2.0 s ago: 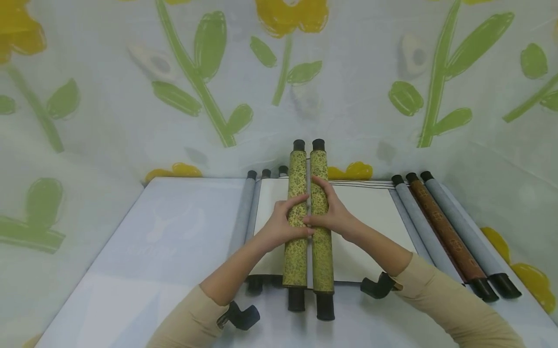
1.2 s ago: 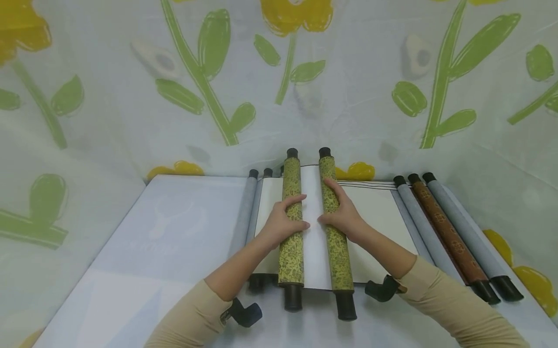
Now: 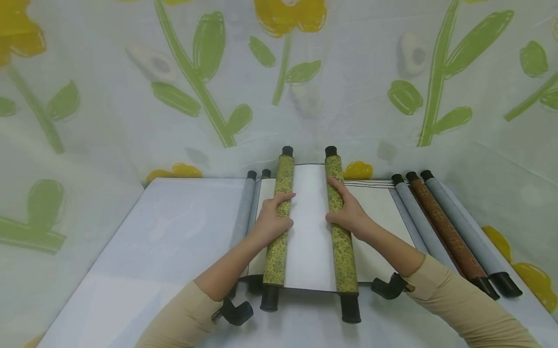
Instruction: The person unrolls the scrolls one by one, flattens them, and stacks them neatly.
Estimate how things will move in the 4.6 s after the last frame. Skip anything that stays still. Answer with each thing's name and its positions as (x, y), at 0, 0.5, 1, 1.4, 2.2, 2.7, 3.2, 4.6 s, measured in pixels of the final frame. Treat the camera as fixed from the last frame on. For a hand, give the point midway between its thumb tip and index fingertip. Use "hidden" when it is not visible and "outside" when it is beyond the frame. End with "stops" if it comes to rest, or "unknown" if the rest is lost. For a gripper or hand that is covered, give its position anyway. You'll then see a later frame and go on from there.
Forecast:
left hand: (290, 208) (289, 208) (281, 204) (279, 209) (269, 208) (263, 206) (266, 207) (251, 210)
right hand: (329, 197) (332, 196) (335, 195) (335, 198) (341, 196) (348, 196) (348, 196) (358, 196)

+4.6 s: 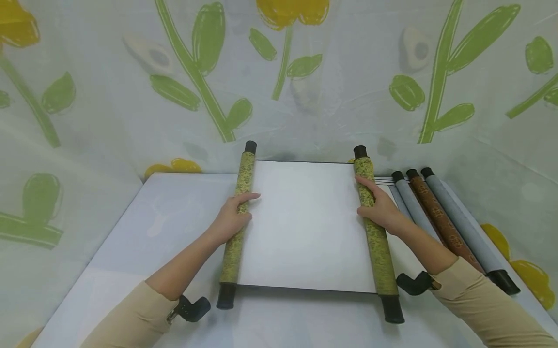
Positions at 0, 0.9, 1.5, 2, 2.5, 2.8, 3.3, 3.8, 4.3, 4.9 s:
left hand: (250, 206) (250, 204) (247, 204) (250, 203) (240, 204) (241, 203) (242, 203) (235, 201) (236, 201) (231, 202)
right hand: (358, 193) (361, 193) (368, 192) (365, 191) (371, 192) (369, 191) (372, 192) stops

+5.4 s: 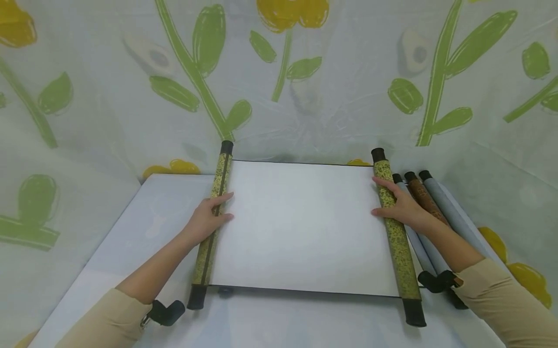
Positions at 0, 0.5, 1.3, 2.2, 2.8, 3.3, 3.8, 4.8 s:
left hand: (229, 205) (222, 204) (216, 202) (215, 204) (210, 202) (207, 202) (211, 200) (227, 208)

